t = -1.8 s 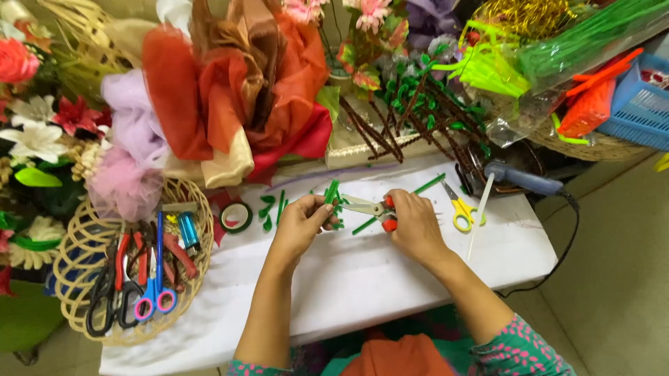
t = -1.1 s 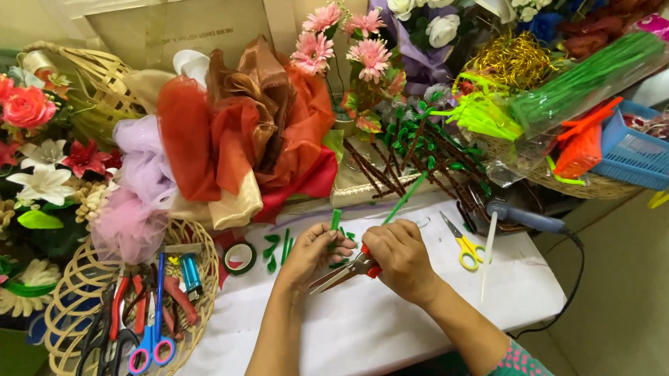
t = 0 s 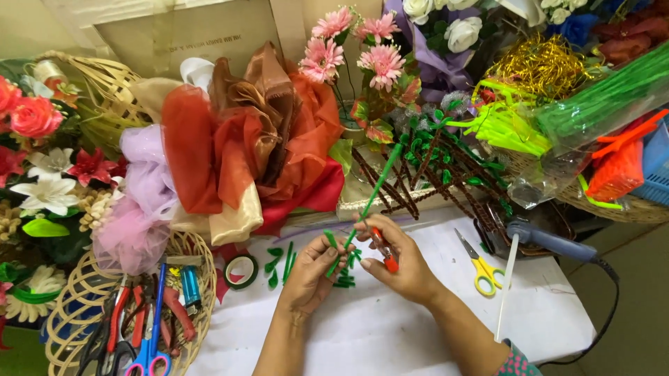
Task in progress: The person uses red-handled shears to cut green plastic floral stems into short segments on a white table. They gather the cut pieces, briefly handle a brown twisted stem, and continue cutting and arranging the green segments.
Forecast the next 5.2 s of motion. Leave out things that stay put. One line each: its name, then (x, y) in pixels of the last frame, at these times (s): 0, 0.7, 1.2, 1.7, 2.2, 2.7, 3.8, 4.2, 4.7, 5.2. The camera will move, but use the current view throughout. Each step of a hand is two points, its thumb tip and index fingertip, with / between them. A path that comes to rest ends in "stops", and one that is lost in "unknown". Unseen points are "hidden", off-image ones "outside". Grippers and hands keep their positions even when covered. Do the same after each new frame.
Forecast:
long green pipe-cleaner stem: (370, 204) (388, 205) (391, 199) (389, 200) (388, 199) (354, 181) (371, 198) (371, 200) (372, 199) (368, 194)
bunch of short green stem pieces: (331, 241) (353, 241) (358, 244) (357, 244) (359, 246) (329, 229) (337, 239) (336, 240) (335, 239) (331, 235)
left hand: (338, 249)/(341, 251) (352, 254)/(359, 256) (355, 255)/(363, 255) (355, 252)/(361, 253) (357, 259)/(361, 258) (329, 240)/(336, 238) (335, 249)/(340, 247) (333, 249)/(340, 248) (330, 248)/(337, 247) (328, 246)/(336, 245)
right hand: (361, 259)/(356, 226) (364, 255)/(360, 216) (364, 252)/(363, 215) (359, 255)/(358, 212) (358, 258)/(355, 213) (371, 259)/(368, 227) (366, 263)/(370, 255) (364, 262)/(369, 258) (363, 262)/(371, 260) (364, 263)/(376, 263)

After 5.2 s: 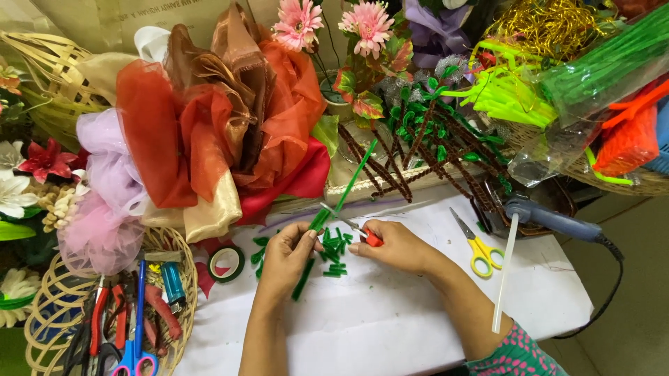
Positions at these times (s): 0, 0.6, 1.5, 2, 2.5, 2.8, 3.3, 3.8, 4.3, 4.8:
red-handled shears: (366, 235) (364, 222) (358, 246) (369, 235) stops
long green pipe-cleaner stem: (356, 174) (356, 171) (336, 186) (348, 190) (341, 191) (341, 187) (340, 187) (351, 201) stops
bunch of short green stem pieces: (318, 221) (312, 213) (322, 217) (329, 223) (328, 225) (329, 223) (328, 223) (337, 238) (339, 243) (343, 242)
left hand: (314, 233)/(323, 232) (315, 227)/(321, 224) (325, 230)/(327, 226) (331, 238)/(332, 231) (327, 232)/(335, 230) (329, 232)/(338, 230) (329, 234)/(336, 233) (339, 244)/(344, 246) (336, 239)/(349, 240) (341, 242)/(356, 237)
right hand: (354, 248)/(367, 248) (348, 235)/(338, 203) (344, 269)/(330, 225) (353, 255)/(343, 212) (348, 257)/(338, 212) (345, 255)/(337, 211) (351, 252)/(337, 213) (349, 259)/(330, 218) (348, 261)/(330, 218) (347, 265)/(330, 220)

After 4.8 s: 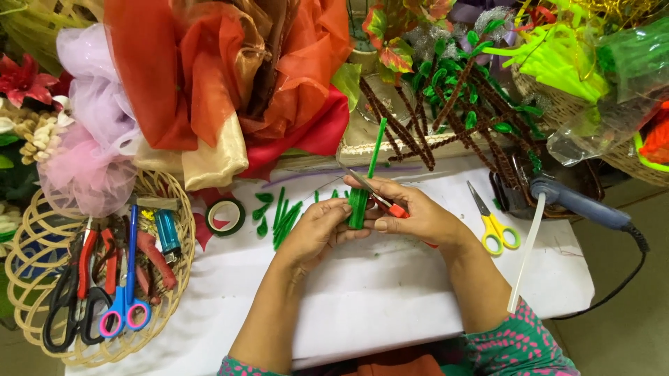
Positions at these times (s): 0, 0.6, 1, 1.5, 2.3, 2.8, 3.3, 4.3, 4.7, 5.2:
red-handled shears: (388, 205) (387, 207) (387, 211) (406, 205) (396, 212) (393, 211) (390, 212) (379, 212) (375, 212) (372, 217)
long green pipe-cleaner stem: (373, 165) (373, 162) (376, 163) (349, 154) (374, 170) (371, 170) (367, 170) (367, 177) (370, 174) (367, 178)
bunch of short green stem pieces: (356, 207) (354, 207) (352, 204) (330, 189) (343, 201) (341, 200) (340, 201) (330, 195) stops
left hand: (356, 207)/(370, 203) (356, 207)/(371, 209) (363, 213)/(369, 218) (340, 204)/(350, 208) (348, 215)/(355, 220) (343, 214)/(350, 220) (342, 215)/(346, 223) (332, 210)/(340, 209) (330, 209)/(339, 194) (327, 207)/(336, 191)
right hand: (365, 231)/(348, 182) (366, 232)/(351, 181) (367, 236)/(349, 182) (386, 227)/(375, 191) (376, 227)/(374, 215) (369, 224)/(378, 219) (375, 226)/(380, 221) (358, 226)/(361, 224) (356, 228)/(358, 229) (351, 225)/(356, 227)

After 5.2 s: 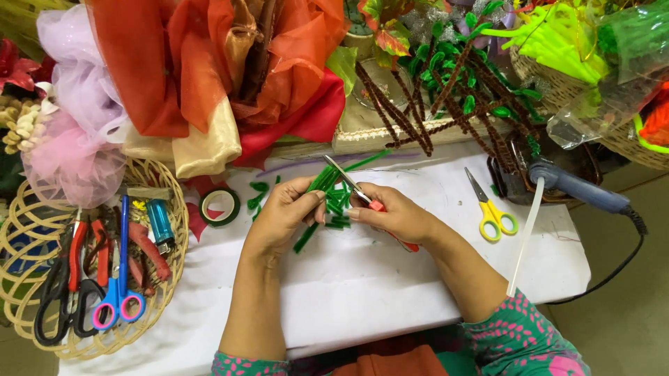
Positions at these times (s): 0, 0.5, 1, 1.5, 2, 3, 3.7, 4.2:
red-handled shears: (370, 203) (392, 190) (396, 219) (403, 210) (398, 218) stops
long green pipe-cleaner stem: (365, 162) (372, 184) (372, 184) (372, 184) (365, 189) (365, 176) (370, 174) (374, 171)
bunch of short green stem pieces: (323, 181) (305, 166) (295, 164) (301, 168) (322, 175) (346, 189) (353, 188) (356, 183)
left hand: (324, 194)/(333, 177) (314, 178)/(324, 165) (296, 166)/(311, 155) (307, 175)/(318, 161) (322, 174)/(339, 165) (356, 193)/(363, 190) (363, 190)/(371, 192) (367, 192)/(374, 192)
right hand: (349, 212)/(354, 214) (367, 204)/(366, 180) (393, 254)/(382, 214) (405, 245)/(387, 198) (372, 190)/(374, 184) (355, 185)/(357, 179) (365, 182)/(365, 175) (379, 168)/(377, 159)

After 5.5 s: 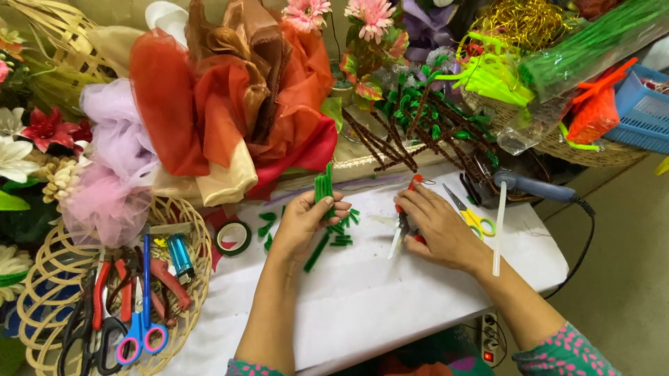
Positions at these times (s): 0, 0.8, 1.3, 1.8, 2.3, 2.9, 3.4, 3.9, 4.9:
red-handled shears: (405, 221) (396, 324) (387, 341) (379, 356) (404, 258) (396, 241) (395, 241) (395, 243) (394, 209)
long green pipe-cleaner stem: (329, 180) (336, 181) (335, 183) (336, 183) (353, 196) (361, 211) (362, 212) (361, 215) hidden
bunch of short green stem pieces: (323, 192) (330, 195) (329, 195) (330, 194) (343, 207) (348, 217) (348, 218) (348, 220) (321, 188)
left hand: (332, 198)/(341, 195) (340, 199)/(348, 199) (338, 200)/(347, 199) (338, 200)/(347, 199) (348, 214)/(359, 213) (350, 230)/(360, 228) (352, 233)/(363, 225) (351, 233)/(365, 222) (329, 196)/(335, 181)
right hand: (403, 239)/(396, 199) (403, 328)/(372, 325) unknown

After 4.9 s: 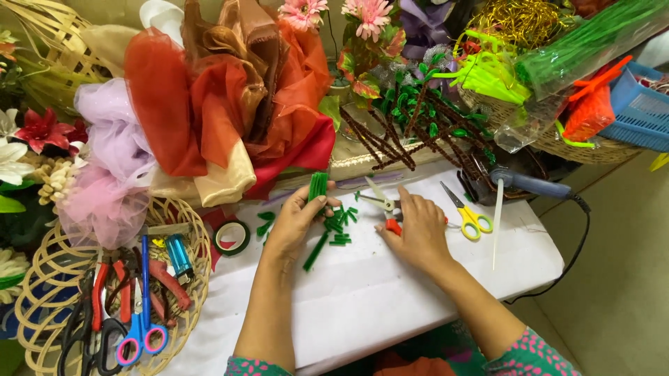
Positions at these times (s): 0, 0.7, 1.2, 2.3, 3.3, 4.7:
red-handled shears: (391, 209) (405, 204) stops
bunch of short green stem pieces: (318, 189) (318, 194) (312, 189) (297, 246) hidden (298, 253)
left hand: (326, 197)/(332, 182) (326, 203)/(334, 186) (322, 198)/(329, 177) (306, 254)/(293, 239) (298, 204)/(305, 200) unknown
right hand: (380, 231)/(401, 190) (417, 226)/(419, 220) (451, 231)/(454, 218) (452, 235)/(454, 226) (454, 234)/(455, 226) (402, 249)/(417, 253)

